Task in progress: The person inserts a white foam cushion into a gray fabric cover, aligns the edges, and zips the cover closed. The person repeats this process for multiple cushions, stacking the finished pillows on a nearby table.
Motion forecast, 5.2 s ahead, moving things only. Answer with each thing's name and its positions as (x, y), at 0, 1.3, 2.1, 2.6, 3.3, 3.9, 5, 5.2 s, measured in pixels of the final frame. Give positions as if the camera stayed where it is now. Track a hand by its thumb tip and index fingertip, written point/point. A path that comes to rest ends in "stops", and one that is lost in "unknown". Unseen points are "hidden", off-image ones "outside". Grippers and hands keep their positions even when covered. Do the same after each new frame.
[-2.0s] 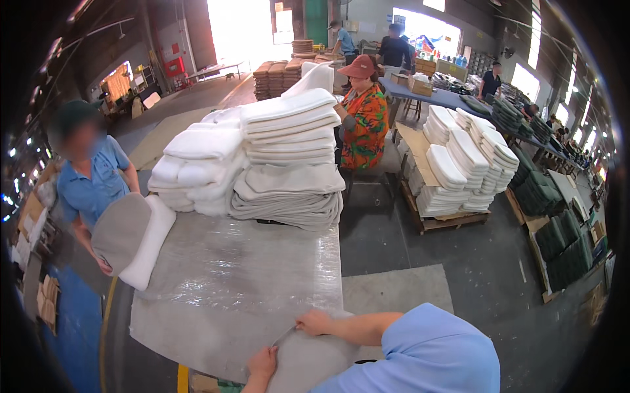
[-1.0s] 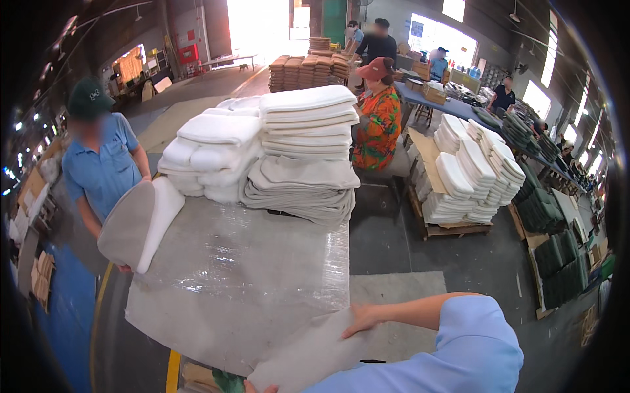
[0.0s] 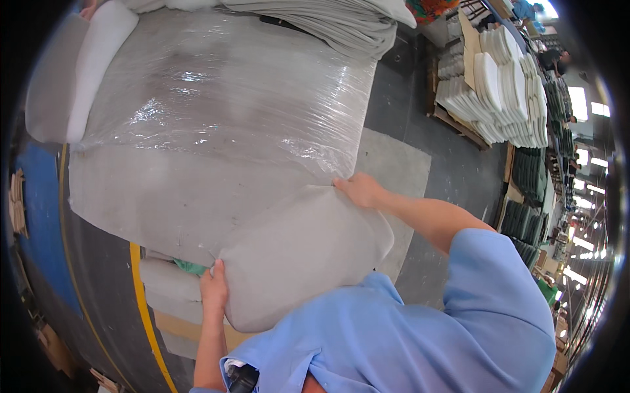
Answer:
gray fabric-covered seat cushion: (300, 253) (322, 196) (334, 189) (333, 194) (320, 185) (430, 241) (287, 247) (260, 272)
left hand: (219, 258)/(217, 266) (316, 278)/(305, 243) (363, 86)/(366, 91) (352, 91)/(356, 101) (326, 75)/(333, 91) (453, 312)/(453, 182) (235, 350)/(165, 301) (222, 353)/(160, 329)
right hand: (334, 182)/(346, 193) (360, 105)/(362, 79) (362, 108)/(362, 118) (363, 108)/(360, 121) (359, 66)/(338, 66) (487, 77)/(418, 76) (360, 161)/(345, 166) (335, 171)/(331, 178)

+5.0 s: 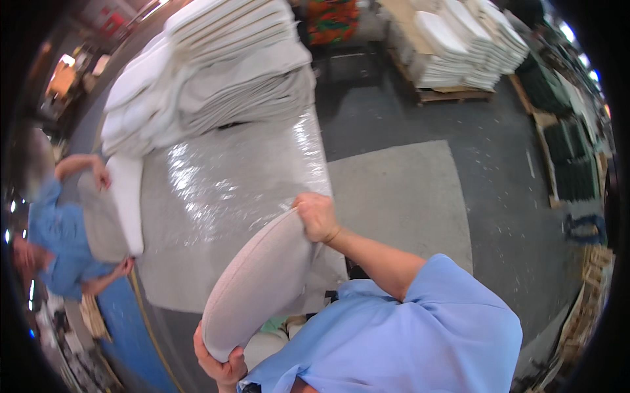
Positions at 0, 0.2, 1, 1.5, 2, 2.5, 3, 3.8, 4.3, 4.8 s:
gray fabric-covered seat cushion: (260, 280) (257, 302) (275, 294) (302, 268) (302, 241) (321, 234) (316, 240) (316, 219) (320, 221) (306, 221)
left hand: (238, 350)/(198, 324) (248, 364)/(208, 352) (270, 351)/(255, 347) (276, 335)/(285, 324) (293, 306)/(311, 307) (272, 228)/(285, 211) (265, 121)/(288, 123) (257, 143)/(265, 138) (263, 134)/(271, 126) (248, 111)/(273, 115)
right hand: (297, 204)/(299, 211) (282, 220)/(291, 224) (292, 213)/(288, 226) (290, 180)/(272, 183) (271, 178)/(258, 157) (269, 168)/(265, 167) (262, 175)/(260, 174) (262, 100)/(251, 112) (272, 117)/(259, 117) (274, 158)/(260, 153)

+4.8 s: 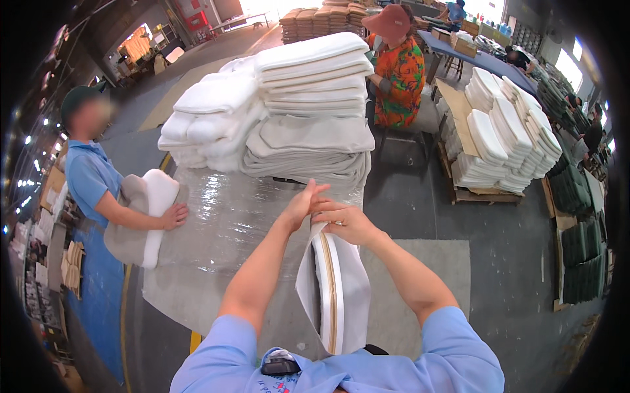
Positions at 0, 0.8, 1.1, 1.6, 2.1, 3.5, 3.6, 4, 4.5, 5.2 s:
gray fabric-covered seat cushion: (333, 290) (332, 290) (311, 287) (311, 314) (306, 312) (298, 323) (293, 332) (292, 345) (285, 347) (285, 306)
left hand: (315, 179)/(333, 188) (330, 190)/(341, 199) (259, 215)/(266, 226) (231, 347)/(232, 339) (312, 368)/(285, 346) (232, 349)/(243, 346) (220, 356)/(234, 350) (221, 372)/(240, 363) (208, 357)/(226, 345) (247, 313)/(244, 301)
right hand: (325, 228)/(315, 220) (318, 226)/(317, 222) (370, 271)/(358, 267) (386, 234)/(357, 238) (313, 252)/(320, 219) (340, 259)/(342, 261) (345, 260)/(342, 265) (352, 274)/(340, 287) (357, 298)/(348, 303) (279, 281)/(277, 291)

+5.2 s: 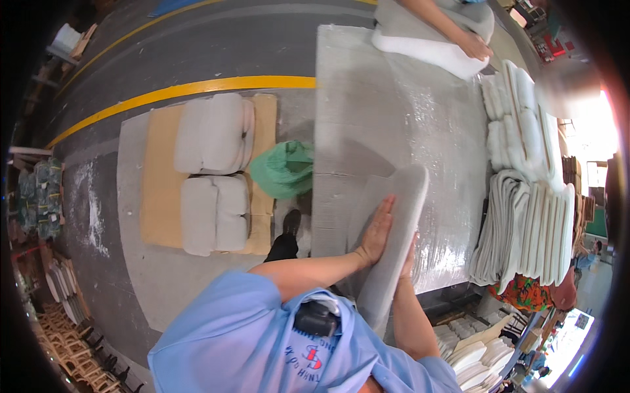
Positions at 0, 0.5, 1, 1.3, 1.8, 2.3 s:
gray fabric-covered seat cushion: (394, 246) (394, 242) (361, 275) (274, 307) (206, 271) (244, 265)
left hand: (390, 212)/(389, 192) (383, 208)/(377, 189) (286, 286)/(318, 266) (222, 337)/(243, 314) (212, 309)/(214, 293) (204, 278)/(211, 278)
right hand: (417, 232)/(394, 220) (422, 212)/(408, 202) (383, 288)/(382, 247) (316, 326)/(280, 337) (249, 278)/(241, 278) (250, 280)/(260, 268)

